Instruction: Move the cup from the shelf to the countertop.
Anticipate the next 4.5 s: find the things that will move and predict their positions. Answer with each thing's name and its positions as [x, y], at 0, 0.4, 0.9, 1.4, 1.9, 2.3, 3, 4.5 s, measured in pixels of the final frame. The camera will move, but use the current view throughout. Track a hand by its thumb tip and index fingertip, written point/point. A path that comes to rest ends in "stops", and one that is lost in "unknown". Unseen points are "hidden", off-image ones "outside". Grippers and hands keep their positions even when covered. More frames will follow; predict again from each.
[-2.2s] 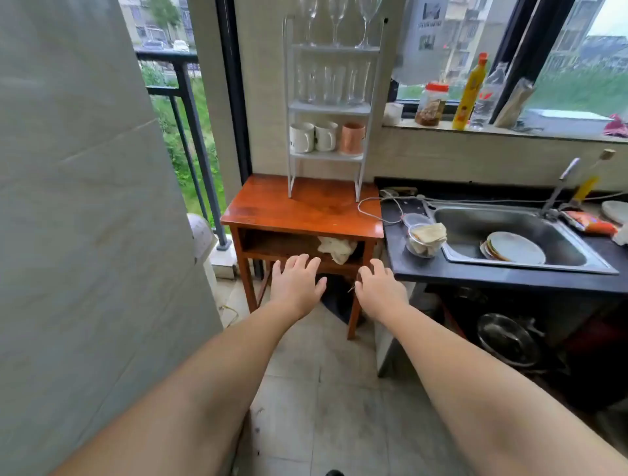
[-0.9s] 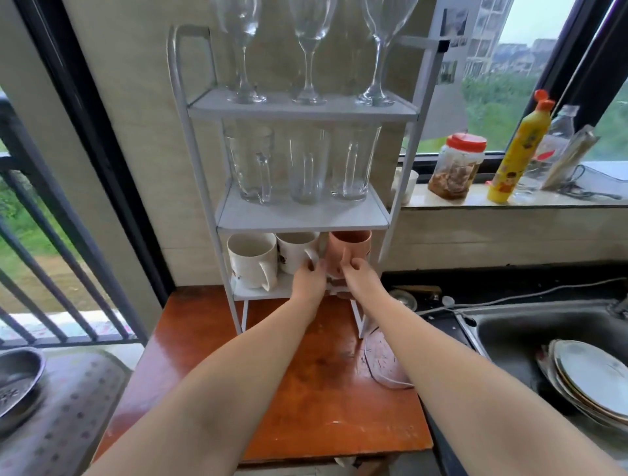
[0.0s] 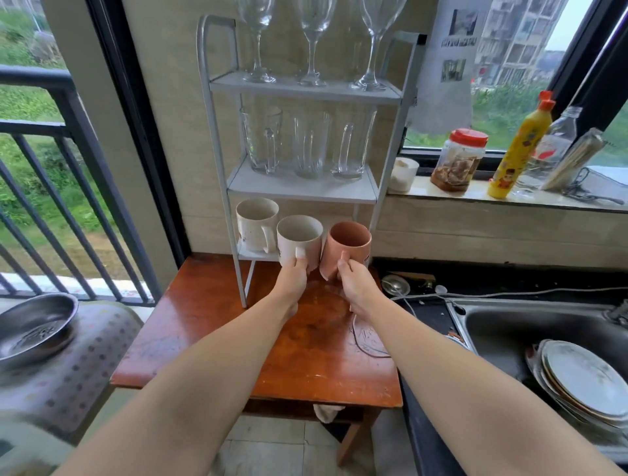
pink ceramic mug: [346, 248] [395, 320] outside hidden hidden hidden hidden hidden
white ceramic mug: [299, 241] [331, 294] outside hidden hidden hidden hidden hidden
left hand: [299, 252]/[306, 260] [329, 294]/[347, 304] outside unknown
right hand: [343, 254]/[328, 271] [387, 305]/[373, 320] outside unknown

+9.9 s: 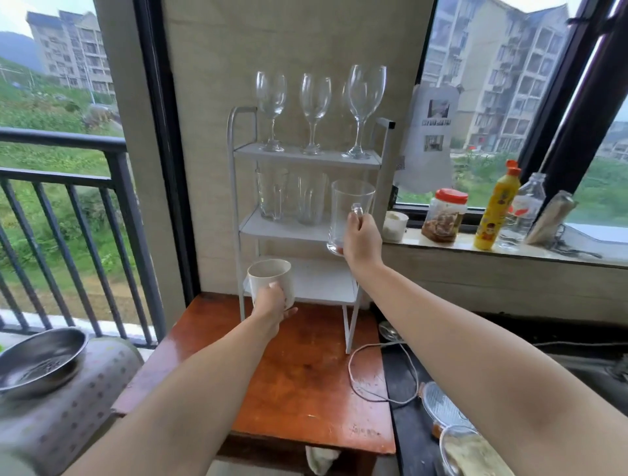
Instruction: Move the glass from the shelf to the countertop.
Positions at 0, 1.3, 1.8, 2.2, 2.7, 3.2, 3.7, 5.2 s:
off-white ceramic mug: [271, 283] outside hidden hidden hidden hidden hidden hidden
left hand: [278, 290]/[278, 288] outside unknown

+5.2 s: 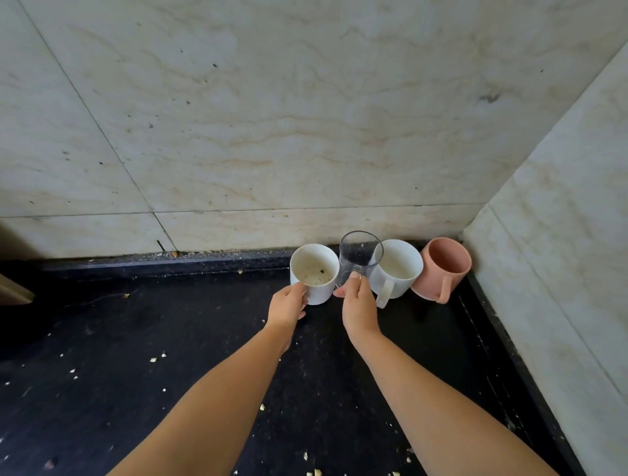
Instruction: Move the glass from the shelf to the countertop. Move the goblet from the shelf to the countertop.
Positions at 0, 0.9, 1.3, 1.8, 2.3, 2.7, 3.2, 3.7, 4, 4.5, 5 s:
off-white ceramic mug: [314, 273] [313, 286] stops
left hand: [303, 289]/[306, 298] [240, 372]/[240, 329] outside unknown
right hand: [355, 273]/[339, 284] [318, 373]/[317, 330] outside/[189, 421] unknown

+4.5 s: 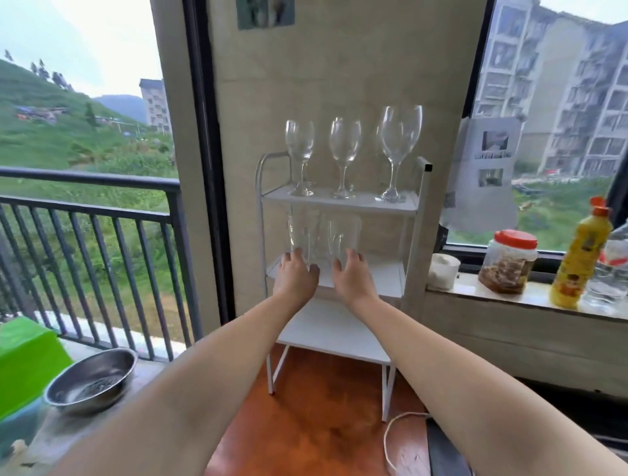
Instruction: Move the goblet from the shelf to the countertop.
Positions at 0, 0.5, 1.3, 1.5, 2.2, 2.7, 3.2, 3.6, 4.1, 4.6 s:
ribbed glass mug: [343, 239] [343, 236] [355, 272] [349, 327] outside hidden hidden hidden hidden hidden
grid-patterned glass mug: [304, 236] [302, 231] [295, 260] [277, 311] outside hidden hidden hidden hidden hidden
left hand: [313, 265]/[300, 250] [313, 232]/[321, 244] [291, 260]/[302, 267] [273, 301]/[269, 331] outside unknown
right hand: [335, 258]/[343, 253] [334, 234]/[328, 247] [361, 263]/[352, 278] [358, 317]/[341, 346] outside unknown

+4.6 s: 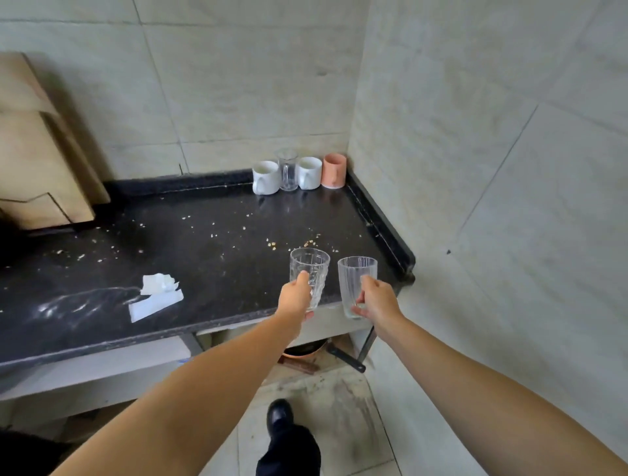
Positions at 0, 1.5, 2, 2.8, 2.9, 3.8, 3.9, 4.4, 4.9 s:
ribbed glass mug: [357, 286] [346, 167] [348, 171] [342, 165] [342, 165] hidden hidden hidden hidden
grid-patterned glass mug: [309, 278] [326, 172] [326, 174] [321, 164] [321, 164] hidden hidden hidden hidden
left hand: [305, 274]/[313, 286] [323, 185]/[323, 186] [321, 186]/[325, 190] [280, 177]/[277, 169] [265, 180]/[262, 171] [4, 473]/outside outside unknown
right hand: [364, 280]/[358, 294] [351, 179]/[345, 184] [350, 186]/[344, 190] [309, 193]/[308, 179] [295, 193]/[292, 179] [83, 389]/[44, 380] [25, 475]/outside unknown

